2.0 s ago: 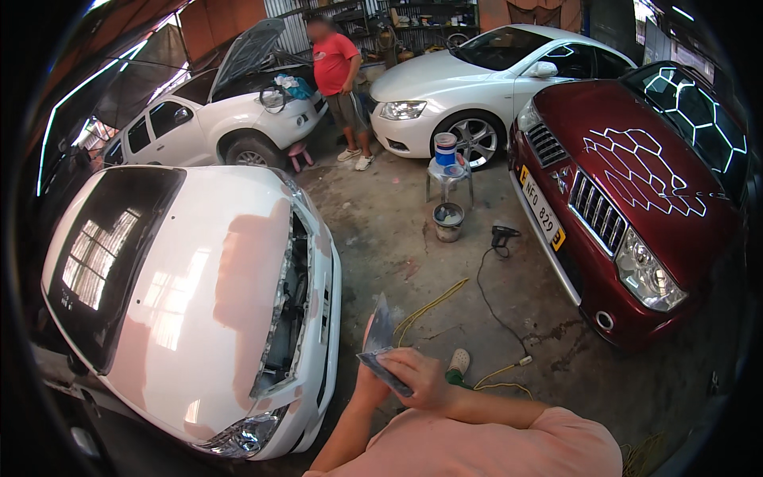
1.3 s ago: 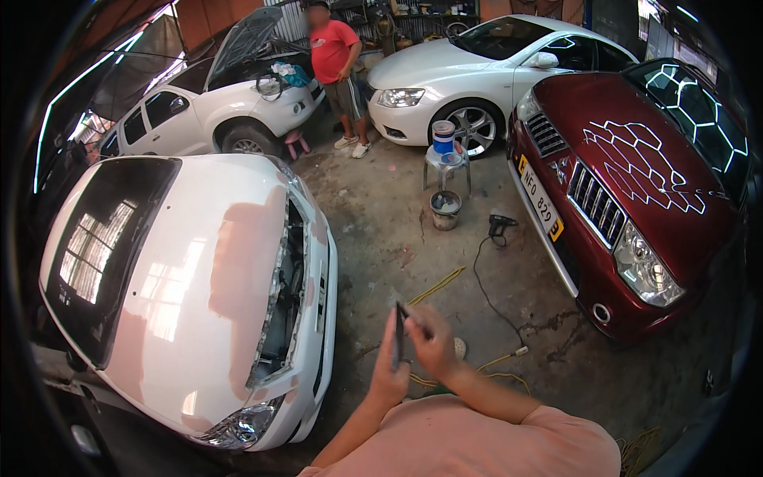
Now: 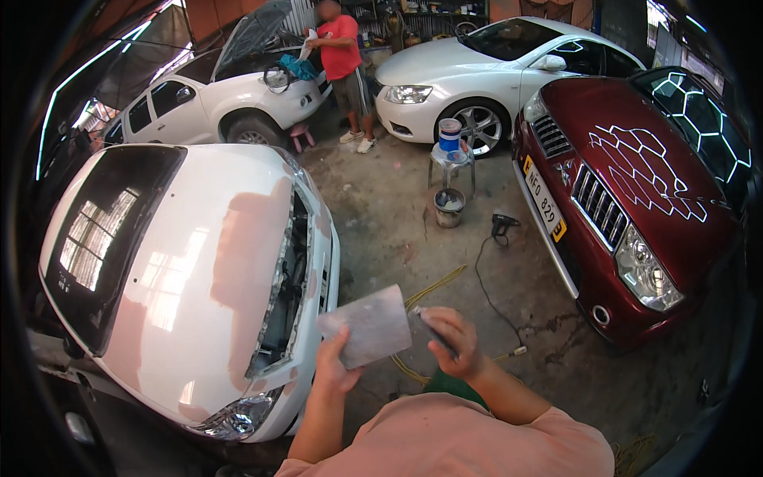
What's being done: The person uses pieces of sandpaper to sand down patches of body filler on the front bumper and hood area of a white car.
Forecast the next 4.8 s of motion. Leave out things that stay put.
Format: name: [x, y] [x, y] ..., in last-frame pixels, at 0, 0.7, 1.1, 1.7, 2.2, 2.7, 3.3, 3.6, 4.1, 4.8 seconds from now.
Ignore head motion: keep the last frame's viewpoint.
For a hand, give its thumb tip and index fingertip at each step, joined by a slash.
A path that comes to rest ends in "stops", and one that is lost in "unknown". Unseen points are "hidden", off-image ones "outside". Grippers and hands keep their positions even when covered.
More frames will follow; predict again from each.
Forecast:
light grey rectangular sheet (sandpaper or filler spreader): [366, 327] [427, 329] [458, 325] [471, 346] [493, 354] [487, 349] [485, 359] [493, 351] [502, 350] [507, 337]
dark stained blue-grey sheet (sandpaper or filler spreader): [436, 333] [455, 323] [482, 334] [497, 346] [509, 325] [517, 341] [561, 350] [556, 320] [546, 288] [507, 342]
left hand: [345, 328]/[357, 315] [447, 335]/[429, 307] [468, 342]/[458, 316] [488, 364]/[470, 329] [500, 368]/[482, 334] [503, 365]/[486, 330] [470, 358]/[467, 347] [495, 374]/[492, 346] [506, 366]/[506, 337] [509, 347]/[507, 331]
right hand: [426, 335]/[426, 315] [452, 338]/[448, 315] [481, 357]/[476, 333] [494, 364]/[490, 341] [505, 351]/[501, 336] [514, 345]/[509, 332] [561, 355]/[557, 338] [553, 331]/[551, 321] [545, 283]/[545, 263] [505, 321]/[497, 306]

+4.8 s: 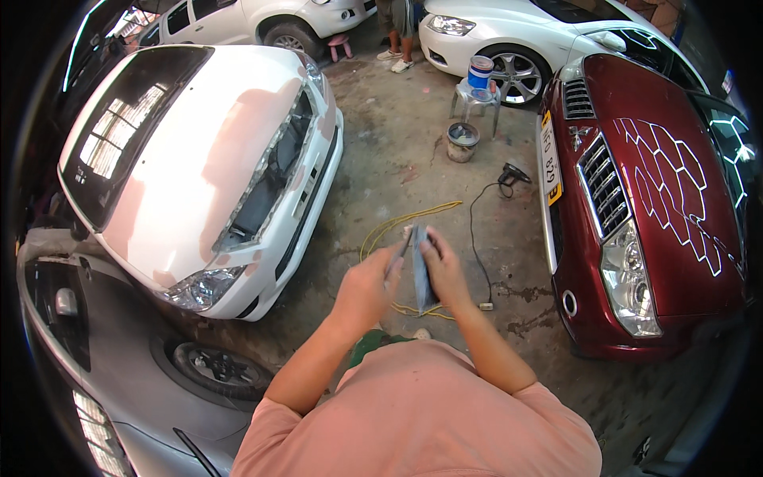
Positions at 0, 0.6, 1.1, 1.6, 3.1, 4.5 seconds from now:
light grey rectangular sheet (sandpaper or filler spreader): [399, 254] [388, 250] [382, 284] [370, 250] [436, 247] [377, 289]
dark stained blue-grey sheet (sandpaper or filler spreader): [422, 270] [423, 271] [444, 234] [375, 240] [398, 261] [380, 248]
left hand: [398, 266]/[401, 247] [367, 263]/[387, 245] [377, 296]/[368, 264] [378, 269]/[379, 250] [402, 291]/[399, 261] [383, 284]/[370, 232]
right hand: [422, 245]/[427, 229] [454, 281]/[448, 270] [465, 243]/[458, 232] [434, 277]/[428, 249] [449, 248]/[437, 233] [391, 308]/[370, 287]

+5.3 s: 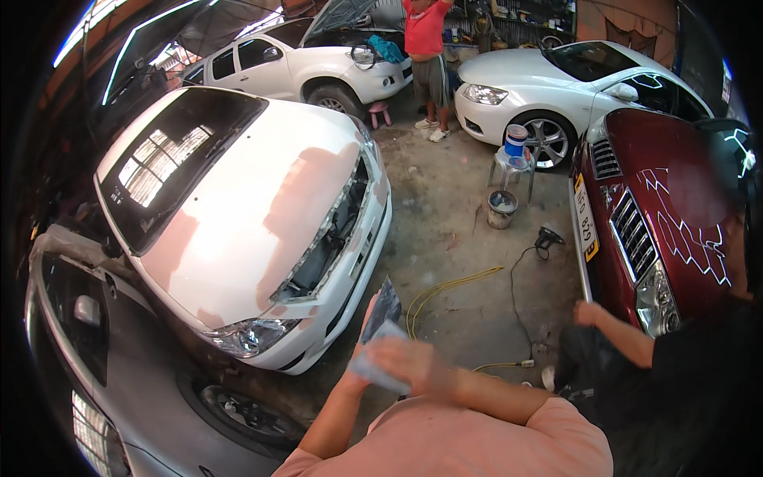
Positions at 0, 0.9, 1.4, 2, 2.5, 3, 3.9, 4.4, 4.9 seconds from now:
light grey rectangular sheet (sandpaper or filler spreader): [381, 359] [375, 322] [373, 345] [381, 342] [359, 376] [380, 356] [370, 366] [401, 336] [406, 330]
dark stained blue-grey sheet (sandpaper or filler spreader): [384, 311] [365, 337] [366, 330] [369, 344] [370, 336] [372, 341] [376, 331] [387, 345] [389, 341]
left hand: [390, 342]/[380, 308] [375, 358]/[363, 314] [377, 359]/[366, 314] [382, 362]/[372, 323] [371, 369]/[370, 326] [374, 369]/[372, 321] [384, 360]/[376, 316] [390, 363]/[386, 320] [398, 363]/[390, 320]
right hand: [396, 363]/[376, 347] [371, 342]/[362, 324] [372, 351]/[367, 332] [378, 344]/[377, 328] [367, 387]/[355, 370] [384, 363]/[377, 348] [370, 367]/[364, 352] [389, 352]/[388, 335] [395, 343]/[394, 329]

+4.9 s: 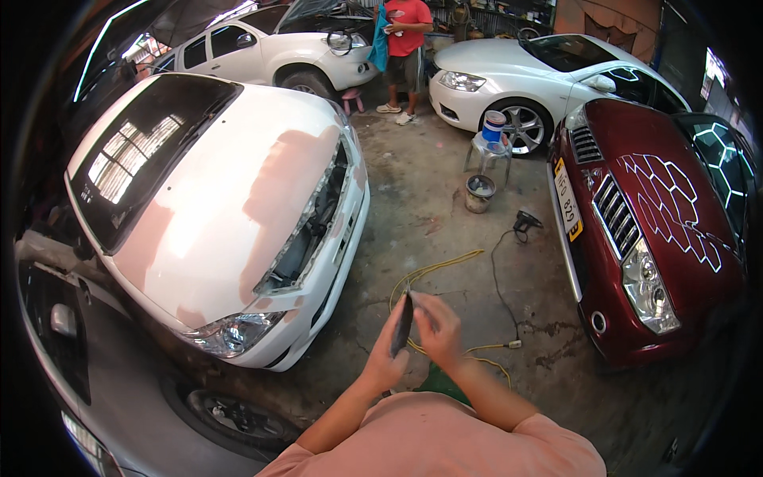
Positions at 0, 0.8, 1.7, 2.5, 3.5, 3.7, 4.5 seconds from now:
light grey rectangular sheet (sandpaper or filler spreader): [422, 310] [446, 289] [403, 344] [404, 331] [393, 353] [432, 287] [412, 350]
dark stained blue-grey sheet (sandpaper or filler spreader): [402, 324] [409, 344] [384, 341] [388, 341] [397, 312] [417, 351] [384, 314]
left hand: [413, 347]/[401, 302] [397, 355]/[401, 334] [385, 342]/[379, 306] [394, 356]/[387, 319] [406, 342]/[396, 306] [421, 365]/[419, 333] [366, 340]/[380, 308]
right hand: [411, 325]/[409, 310] [446, 297]/[443, 284] [403, 351]/[395, 330] [402, 342]/[397, 324] [393, 356]/[388, 339] [431, 298]/[431, 282] [429, 353]/[412, 340]

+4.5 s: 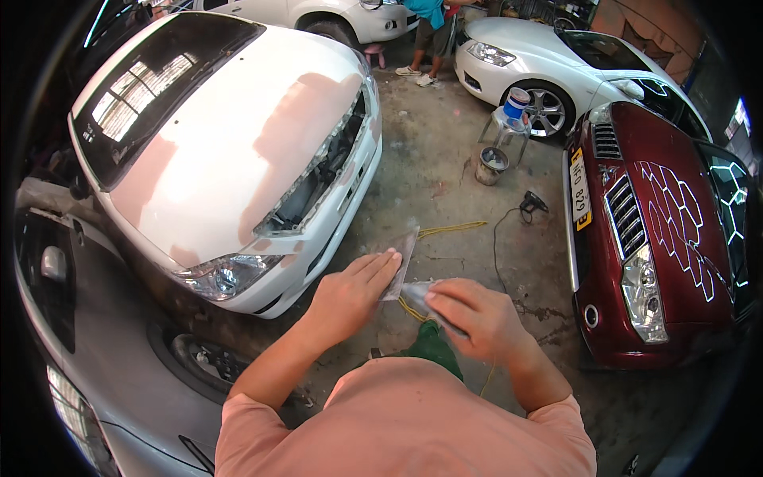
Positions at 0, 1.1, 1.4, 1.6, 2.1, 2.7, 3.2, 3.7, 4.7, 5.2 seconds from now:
light grey rectangular sheet (sandpaper or filler spreader): [429, 305] [456, 325] [489, 313] [502, 325] [536, 345] [517, 355] [522, 363] [525, 368] [528, 349] [565, 315]
dark stained blue-grey sheet (sandpaper or filler spreader): [401, 264] [438, 274] [470, 293] [478, 313] [517, 339] [509, 351] [517, 360] [520, 369] [516, 347] [563, 309]
left hand: [377, 290]/[398, 256] [431, 281]/[430, 277] [453, 302]/[461, 303] [464, 322]/[465, 330] [454, 341]/[441, 321] [523, 264]/[521, 258] [560, 286]/[557, 272] [538, 286]/[532, 276] [484, 324]/[478, 306] [437, 391]/[425, 388]
right hand: [446, 312]/[432, 295] [467, 299]/[471, 288] [506, 294]/[490, 290] [511, 303]/[500, 302] [543, 326]/[531, 327] [537, 332]/[515, 319] [545, 346]/[520, 328] [542, 347]/[524, 340] [546, 327]/[528, 323] [581, 317]/[570, 297]

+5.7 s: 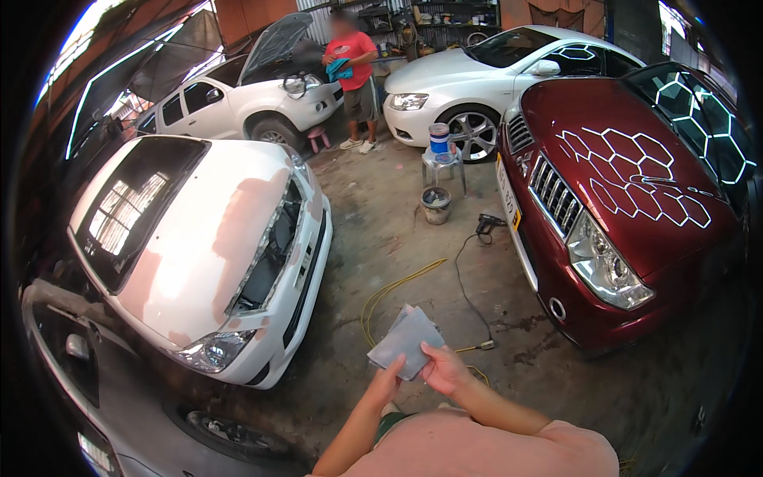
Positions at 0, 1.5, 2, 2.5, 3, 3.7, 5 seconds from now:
light grey rectangular sheet (sandpaper or filler spreader): [404, 345] [388, 387] [386, 377] [432, 315] [421, 347] [436, 332] [456, 351]
dark stained blue-grey sheet (sandpaper or filler spreader): [411, 335] [394, 340] [393, 342] [414, 366] [410, 360] [401, 380] [449, 353]
left hand: [405, 355]/[407, 343] [399, 361]/[390, 325] [398, 371]/[392, 329] [413, 379]/[404, 356] [427, 371]/[414, 336] [392, 381]/[398, 365] [437, 384]/[434, 385]
right hand: [423, 343]/[415, 333] [402, 390]/[381, 377] [406, 375]/[390, 358] [427, 324]/[423, 308] [419, 364]/[409, 342] [436, 338]/[432, 315] [467, 333]/[453, 332]

